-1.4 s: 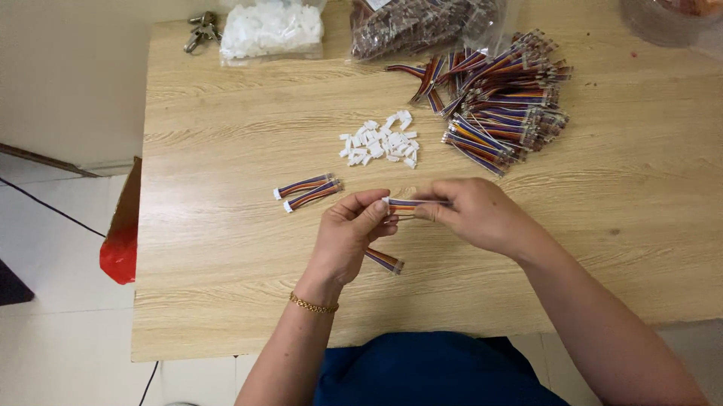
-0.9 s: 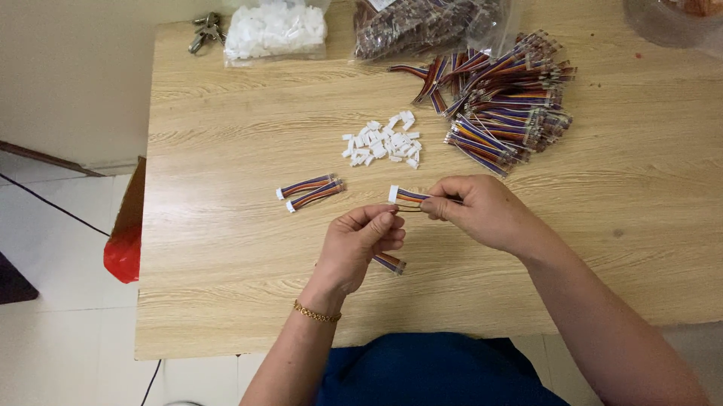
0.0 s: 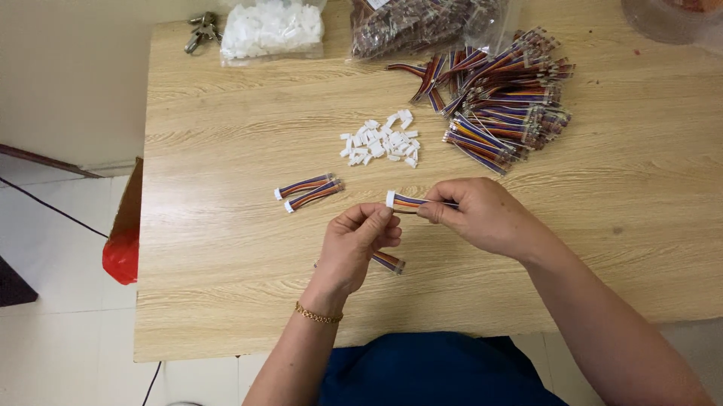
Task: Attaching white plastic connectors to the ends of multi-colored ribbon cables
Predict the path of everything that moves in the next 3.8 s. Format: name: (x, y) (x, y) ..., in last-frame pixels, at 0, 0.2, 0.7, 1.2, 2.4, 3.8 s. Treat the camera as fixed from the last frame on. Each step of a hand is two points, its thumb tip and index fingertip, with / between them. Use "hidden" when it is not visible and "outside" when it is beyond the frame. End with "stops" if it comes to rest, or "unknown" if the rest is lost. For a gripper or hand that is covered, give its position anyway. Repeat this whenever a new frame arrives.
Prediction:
right hand: (423, 210)/(427, 216) (421, 205)/(416, 188) (410, 209)/(411, 213) (412, 218)/(414, 221) (415, 218)/(419, 221) (415, 220)/(424, 223)

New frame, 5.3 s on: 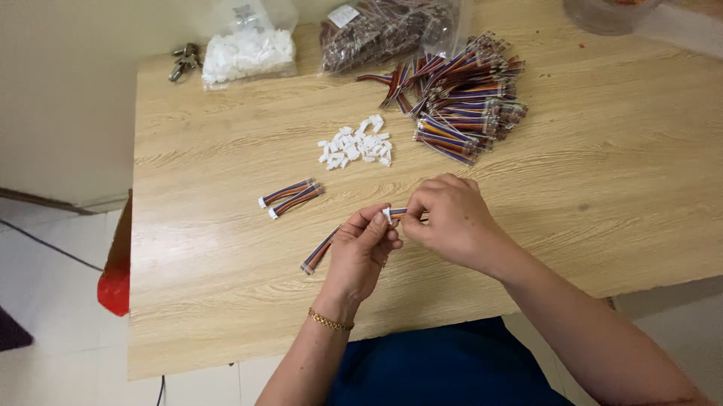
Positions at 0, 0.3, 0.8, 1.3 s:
right hand: (406, 220)/(417, 223) (405, 221)/(418, 224) (394, 217)/(402, 222) (392, 214)/(400, 219)

